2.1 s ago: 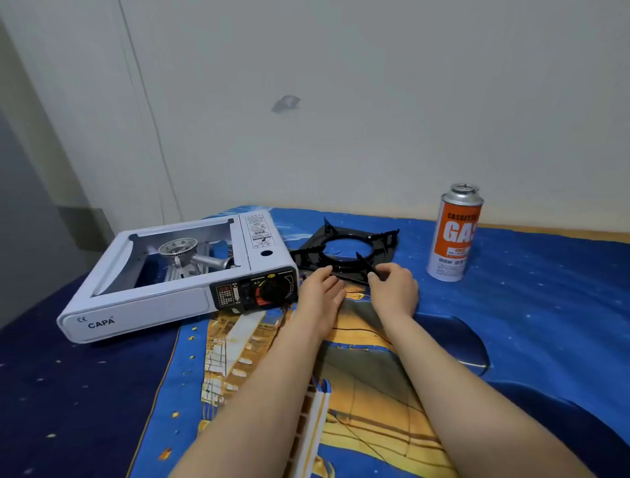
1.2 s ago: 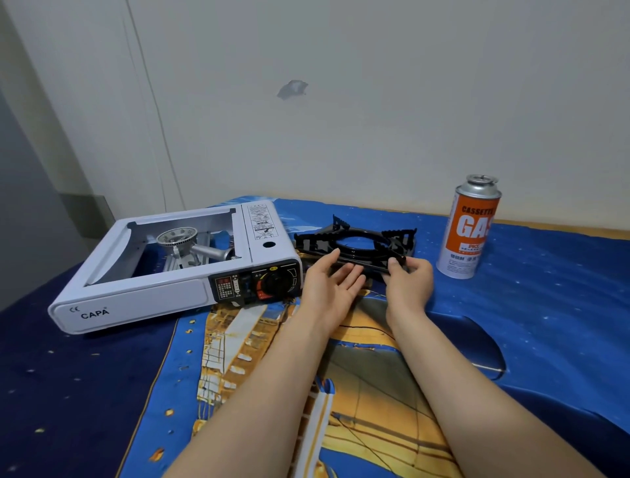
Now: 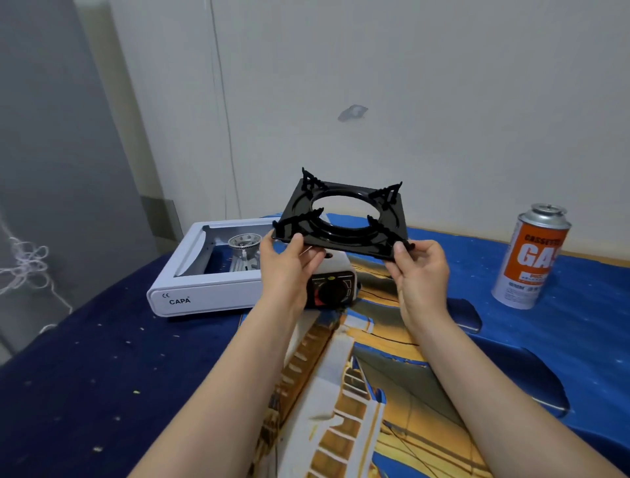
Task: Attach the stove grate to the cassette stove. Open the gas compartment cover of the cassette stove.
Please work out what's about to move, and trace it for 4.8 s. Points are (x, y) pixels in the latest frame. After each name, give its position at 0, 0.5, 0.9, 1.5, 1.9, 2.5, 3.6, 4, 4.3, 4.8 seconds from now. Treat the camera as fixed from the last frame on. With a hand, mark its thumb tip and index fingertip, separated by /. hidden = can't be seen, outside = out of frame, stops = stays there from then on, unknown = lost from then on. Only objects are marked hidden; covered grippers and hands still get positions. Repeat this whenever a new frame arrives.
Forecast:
black stove grate: (344, 216) (273, 227) (243, 228) (239, 238) (238, 243) (237, 244) (241, 245) stops
white portable cassette stove: (246, 268) (246, 268) (246, 268) (246, 268) (246, 268) (246, 268) (246, 268) (254, 264) stops
left hand: (300, 235)/(285, 226) (233, 244)/(216, 237) (201, 248)/(188, 239) (197, 255)/(187, 251) (188, 251)/(180, 260) (179, 258)/(173, 263) (210, 265)/(182, 312) (257, 264)/(210, 317) (255, 267)/(201, 306) (241, 271)/(209, 288)
right hand: (398, 246)/(404, 245) (327, 238)/(332, 240) (298, 239)/(300, 238) (288, 241)/(289, 240) (287, 242)/(289, 243) (288, 244)/(289, 248) (344, 239)/(351, 238) (342, 254)/(345, 253) (335, 260)/(335, 261) (339, 253)/(342, 257)

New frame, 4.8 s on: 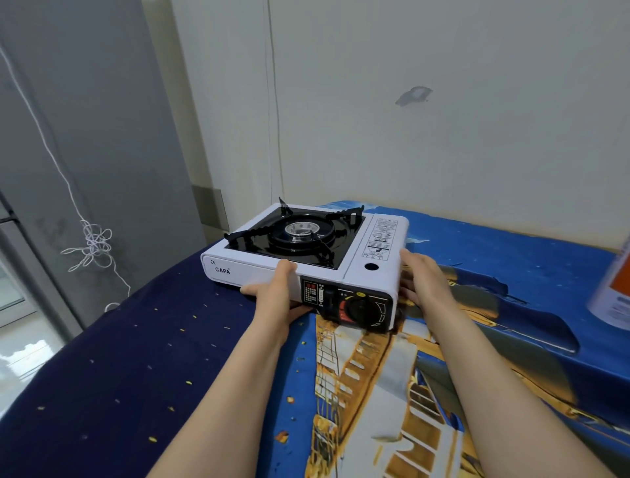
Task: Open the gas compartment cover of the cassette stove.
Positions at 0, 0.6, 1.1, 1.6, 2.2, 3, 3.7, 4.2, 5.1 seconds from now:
black stove grate: (298, 234) (303, 234) (313, 228) (317, 228) (317, 229) (334, 225) (347, 225) stops
white portable cassette stove: (313, 258) (319, 261) (327, 257) (331, 258) (333, 259) (348, 253) (353, 254) stops
left hand: (295, 264)/(260, 279) (300, 274)/(289, 289) (305, 265)/(298, 280) (293, 265)/(290, 277) (283, 284)/(277, 275) (280, 281)/(271, 270) (273, 265)/(278, 257) (281, 267)/(279, 256) (278, 258)/(291, 246)
right hand: (401, 250)/(402, 254) (395, 249)/(411, 247) (394, 251)/(421, 246) (428, 246)/(440, 246) (429, 251)/(437, 248) (450, 259)/(432, 264) (443, 262)/(439, 275) (438, 249)/(449, 249) (299, 289)/(310, 256)

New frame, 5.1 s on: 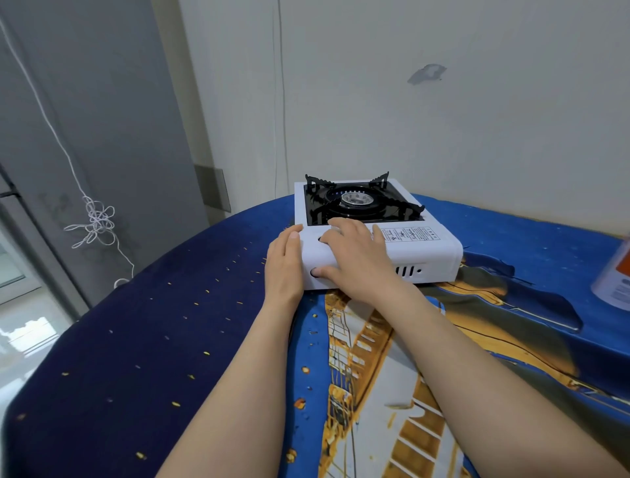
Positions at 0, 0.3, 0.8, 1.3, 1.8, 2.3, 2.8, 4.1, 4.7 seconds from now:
white portable cassette stove: (366, 229) (366, 229) (367, 228) (368, 229) (368, 228) (368, 228) (368, 231) (370, 237) (373, 241)
left hand: (291, 236)/(303, 224) (292, 236)/(302, 224) (296, 239)/(302, 224) (297, 241)/(302, 224) (297, 240)/(303, 224) (298, 243)/(303, 224) (297, 241)/(298, 221) (301, 268)/(300, 264) (296, 262)/(299, 296)
right hand: (311, 266)/(321, 235) (311, 266)/(322, 236) (310, 267)/(321, 234) (311, 270)/(320, 238) (313, 270)/(323, 241) (315, 273)/(323, 237) (440, 247)/(455, 228) (478, 261)/(486, 245) (484, 257)/(470, 279)

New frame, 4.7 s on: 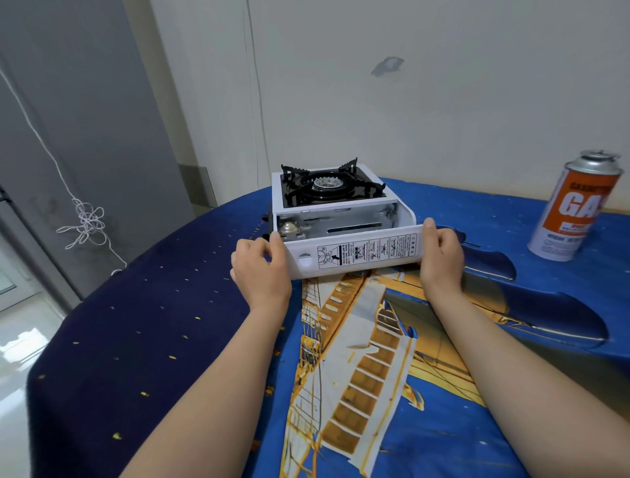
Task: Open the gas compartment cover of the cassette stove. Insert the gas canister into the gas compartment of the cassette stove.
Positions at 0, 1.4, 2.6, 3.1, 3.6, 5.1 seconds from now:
orange and white gas canister: (575, 206) (575, 206) (581, 202) (563, 201) (512, 211) (355, 188)
left hand: (271, 235)/(275, 262) (379, 217)/(376, 196) (562, 241)/(542, 221) (572, 240)/(550, 213) (555, 221)/(523, 207) (354, 178)/(337, 174)
right hand: (429, 220)/(421, 241) (487, 213)/(495, 215) (546, 234)/(588, 216) (543, 237)/(590, 217) (521, 242)/(541, 202) (350, 213)/(361, 178)

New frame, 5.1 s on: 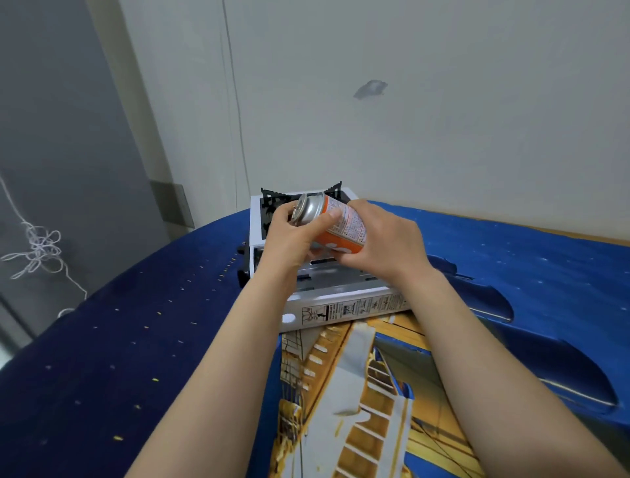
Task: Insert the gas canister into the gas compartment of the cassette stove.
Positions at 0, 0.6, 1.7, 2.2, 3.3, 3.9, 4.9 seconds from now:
orange and white gas canister: (340, 225) (334, 225) (339, 245) (337, 256) (331, 265) stops
left hand: (339, 215)/(320, 207) (324, 219)/(296, 209) (276, 250)/(282, 246) (277, 256)/(278, 256) (279, 255)/(278, 256) (281, 254)/(281, 254) (285, 252)/(288, 253)
right hand: (334, 251)/(347, 211) (325, 251)/(331, 199) (332, 266)/(323, 216) (331, 278)/(319, 233) (325, 288)/(317, 248) (344, 281)/(332, 242) (343, 273)/(332, 242)

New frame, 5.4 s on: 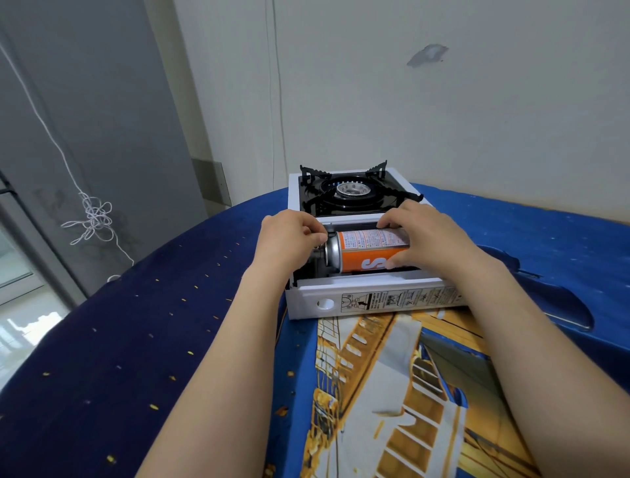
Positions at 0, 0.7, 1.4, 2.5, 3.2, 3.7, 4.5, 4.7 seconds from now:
left hand: (324, 232)/(327, 234) (324, 232)/(327, 234) (326, 232)/(328, 232) (325, 229)/(328, 232) (308, 234)/(324, 236) (309, 236)/(326, 238) (372, 242)/(353, 215) (392, 267)/(372, 236)
right hand: (383, 263)/(377, 225) (385, 254)/(378, 219) (379, 251)/(376, 219) (380, 262)/(376, 217) (385, 247)/(377, 219) (383, 250)/(377, 218) (388, 224)/(389, 212) (393, 222)/(392, 221)

